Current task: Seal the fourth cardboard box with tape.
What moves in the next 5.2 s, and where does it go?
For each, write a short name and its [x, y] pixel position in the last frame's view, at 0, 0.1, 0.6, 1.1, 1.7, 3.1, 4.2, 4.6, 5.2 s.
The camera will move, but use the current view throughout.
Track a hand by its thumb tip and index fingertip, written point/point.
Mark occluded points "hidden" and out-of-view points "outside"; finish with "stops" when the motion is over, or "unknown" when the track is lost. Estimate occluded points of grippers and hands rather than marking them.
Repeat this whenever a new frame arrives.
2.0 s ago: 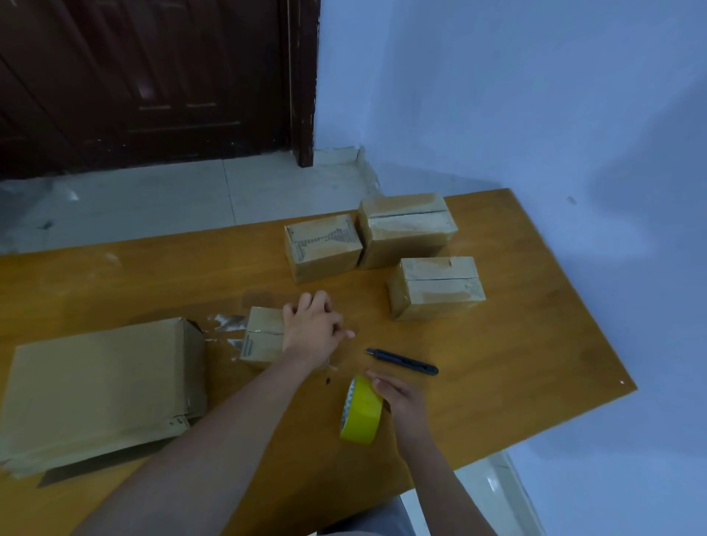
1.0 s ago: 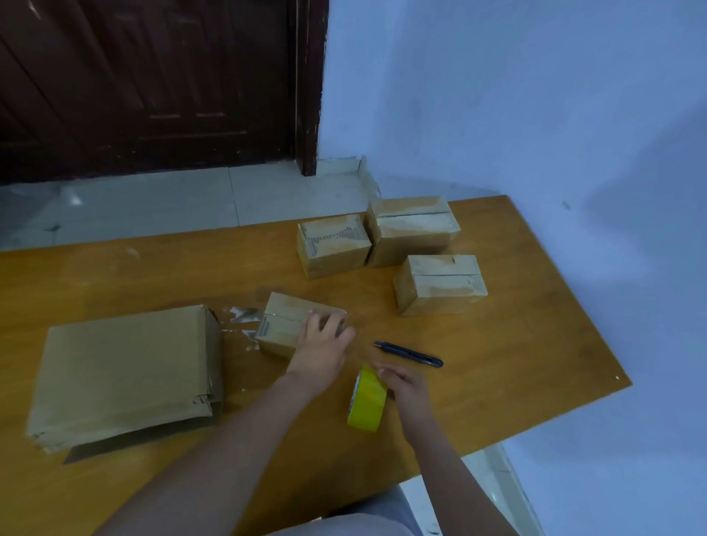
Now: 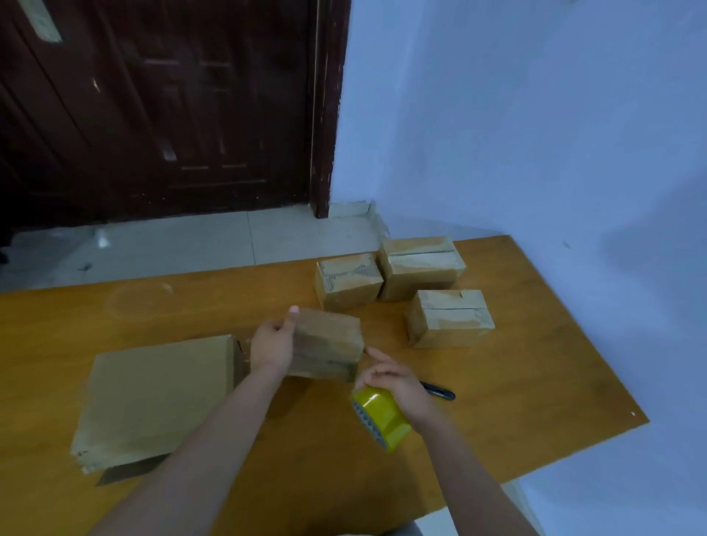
small cardboard box: [325, 345] [329, 330] [330, 374] [332, 373] [332, 373] [332, 373] [332, 373] [332, 373] [326, 375]
yellow tape roll: [381, 417] [387, 423] [386, 454] [415, 315] [565, 2] [408, 353] [390, 363] stops
left hand: [293, 306]/[287, 327] [301, 321]/[290, 328] [297, 408]/[296, 372] [415, 267]/[406, 275] outside [282, 350]/[287, 352] [283, 371]/[289, 373] [284, 375]/[292, 377] [289, 379]/[284, 395]
right hand: [360, 377]/[353, 382] [367, 383]/[357, 395] [363, 416]/[357, 427] [409, 262]/[398, 260] outside [373, 349]/[387, 345] [359, 360]/[368, 344] [360, 361]/[369, 347] [359, 364]/[373, 360]

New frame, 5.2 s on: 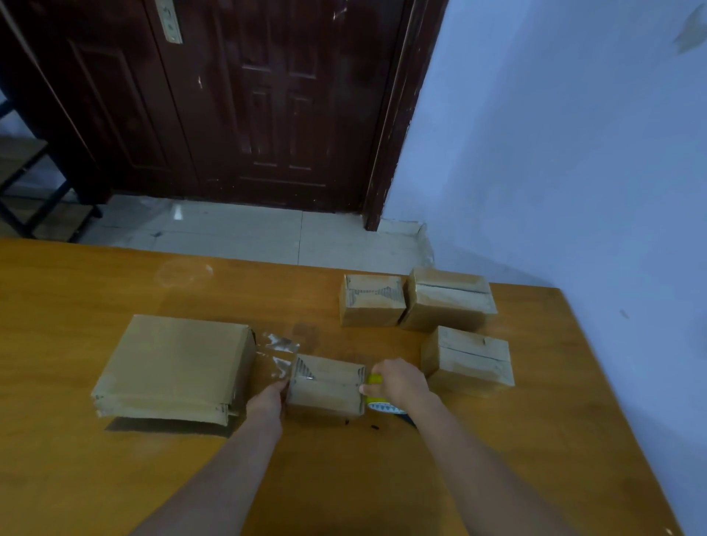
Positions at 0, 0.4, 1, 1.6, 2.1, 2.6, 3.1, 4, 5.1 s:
small cardboard box: [326, 386] [322, 385] [325, 385] [323, 386] [322, 383] [325, 386] [323, 384] [323, 384] [310, 381]
yellow tape roll: [386, 396] [373, 429] [367, 436] [364, 475] [358, 475] [365, 479] [365, 477] [365, 477] [394, 487]
black utility knife: [408, 420] [408, 420] [408, 420] [408, 420] [408, 420] [417, 421] [388, 431] [399, 414] [410, 411]
left hand: [289, 380]/[282, 394] [276, 360]/[277, 360] [312, 355]/[300, 345] [305, 361]/[310, 359] [344, 431]/[328, 407] [367, 454]/[337, 388] [369, 453]/[334, 387] [367, 453]/[335, 388] [343, 441]/[327, 409]
right hand: [358, 385]/[374, 384] [350, 400]/[366, 396] [348, 401]/[363, 417] [356, 443]/[379, 468] [355, 428]/[348, 461] [414, 422]/[416, 411] [383, 435]/[382, 428] [407, 418]/[394, 412] [383, 452]/[379, 448]

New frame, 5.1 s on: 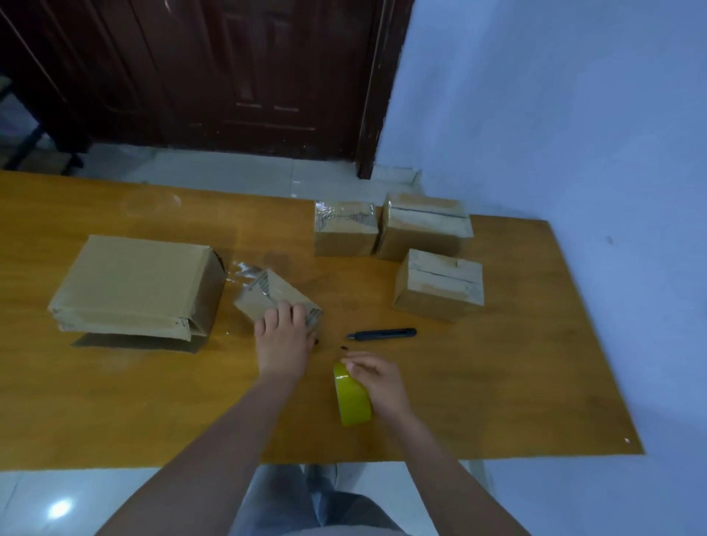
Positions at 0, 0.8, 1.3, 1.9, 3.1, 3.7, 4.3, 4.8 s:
small cardboard box: [276, 303] [286, 341] [286, 341] [286, 341] [286, 341] [291, 340] [271, 310] [276, 312]
yellow tape roll: [352, 393] [354, 302] [326, 277] [336, 330] [345, 373] [333, 371] [304, 360] [295, 395]
left hand: [308, 358]/[290, 327] [339, 258]/[330, 266] [312, 235]/[303, 241] [290, 239]/[289, 244] [290, 270]/[291, 280] [295, 302]/[295, 312] [306, 271]/[308, 274] [311, 345]/[300, 322]
right hand: [343, 364]/[338, 359] [341, 253]/[332, 252] [326, 220]/[338, 214] [328, 290]/[357, 322] [334, 338]/[351, 358] [329, 340]/[341, 358] [309, 335]/[310, 348] [314, 359]/[312, 392]

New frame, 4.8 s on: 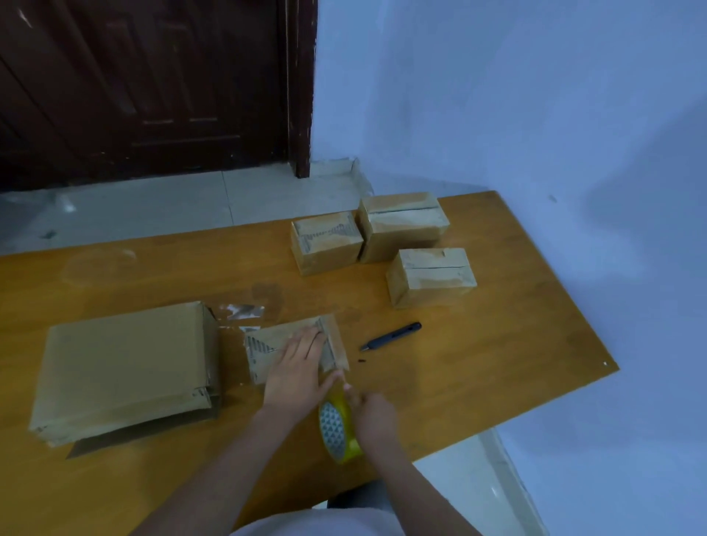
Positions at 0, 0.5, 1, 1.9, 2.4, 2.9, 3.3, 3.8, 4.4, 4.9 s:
small cardboard box: [292, 348] [287, 348] [289, 348] [288, 347] [289, 346] [285, 341] [281, 342] stops
yellow tape roll: [339, 424] [341, 424] [341, 423] [342, 420] [342, 429] [367, 397] [362, 404] [360, 401] [364, 392] [369, 396]
black utility knife: [391, 336] [390, 336] [394, 363] [405, 361] stops
left hand: [341, 371]/[317, 350] [346, 384]/[320, 336] [347, 387]/[330, 326] [349, 389]/[328, 327] [327, 360]/[324, 344] [334, 338]/[324, 301] [334, 316]/[329, 309] [346, 314]/[334, 326] [316, 375]/[325, 354] [325, 361]/[324, 350]
right hand: [345, 383]/[356, 417] [383, 349]/[387, 332] [383, 360]/[388, 355] [360, 368]/[359, 361] [338, 396]/[331, 396] [368, 372]/[363, 368] [360, 377]/[355, 373] [360, 374]/[354, 370] [366, 365]/[359, 363] [369, 367]/[362, 366]

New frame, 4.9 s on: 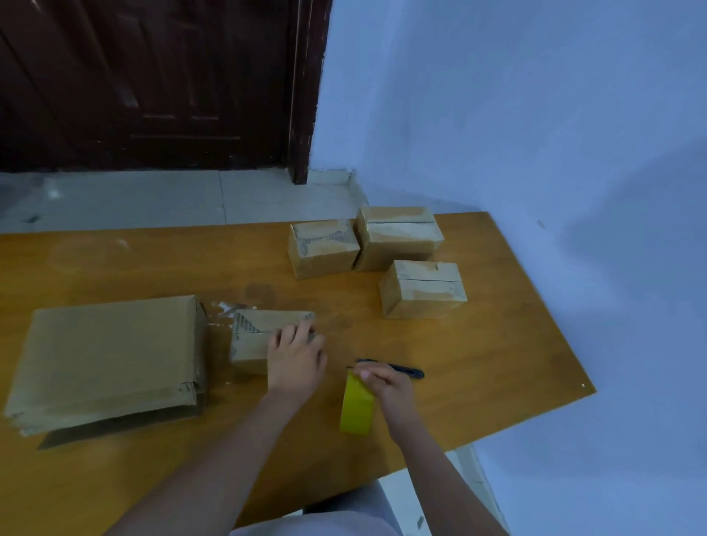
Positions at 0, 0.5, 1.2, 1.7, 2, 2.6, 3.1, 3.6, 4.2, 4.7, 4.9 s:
small cardboard box: [272, 338] [301, 338] [300, 352] [300, 352] [300, 352] [300, 352] [300, 352] [300, 352] [304, 352] [303, 346] [300, 343]
yellow tape roll: [358, 402] [361, 382] [373, 359] [381, 297] [390, 322] [335, 417] [332, 416] [331, 421] [326, 415] [333, 406] [343, 381]
left hand: [315, 365]/[315, 354] [269, 386]/[295, 371] [370, 318]/[361, 315] [357, 237]/[355, 256] [365, 246]/[370, 264] [339, 311]/[333, 321] [336, 303]/[333, 310] [338, 307]/[333, 318] [337, 320]/[332, 324] [320, 305]/[322, 295] [322, 314]/[321, 308]
right hand: [359, 374]/[352, 372] [368, 355]/[360, 354] [371, 308]/[362, 309] [411, 283]/[385, 287] [404, 321]/[410, 358] [337, 392]/[333, 416] [333, 390]/[338, 417] [333, 393]/[334, 421] [329, 388]/[323, 405] [334, 380]/[330, 391] [338, 360]/[343, 381]

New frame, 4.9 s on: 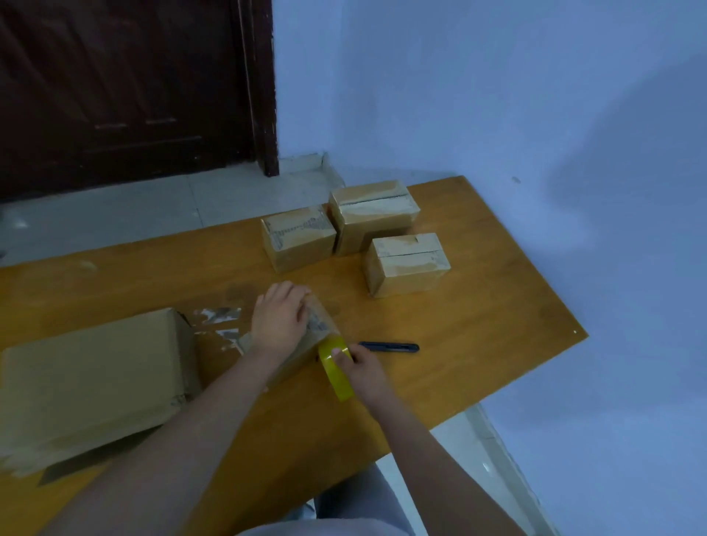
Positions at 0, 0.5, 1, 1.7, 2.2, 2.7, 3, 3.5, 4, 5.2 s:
small cardboard box: [289, 337] [282, 341] [282, 339] [281, 339] [282, 337] [282, 339] [280, 336] [274, 336] [271, 340] [269, 339]
yellow tape roll: [337, 368] [341, 379] [344, 396] [348, 390] [348, 390] [346, 395] [352, 395] [369, 378] stops
black utility knife: [387, 347] [387, 347] [387, 347] [373, 343] [383, 333] [389, 334] stops
left hand: [306, 305]/[305, 299] [337, 339]/[307, 312] [346, 354]/[308, 315] [348, 360]/[313, 306] [349, 360]/[312, 308] [333, 335]/[314, 313] [321, 354]/[304, 326] [321, 319]/[304, 290] [328, 307]/[318, 316] [315, 336]/[318, 316]
right hand: [329, 348]/[337, 368] [335, 351]/[342, 355] [349, 349]/[340, 361] [375, 341]/[373, 346] [376, 349]/[380, 331] [341, 361]/[333, 363] [351, 363]/[344, 366] [357, 351]/[353, 353] stops

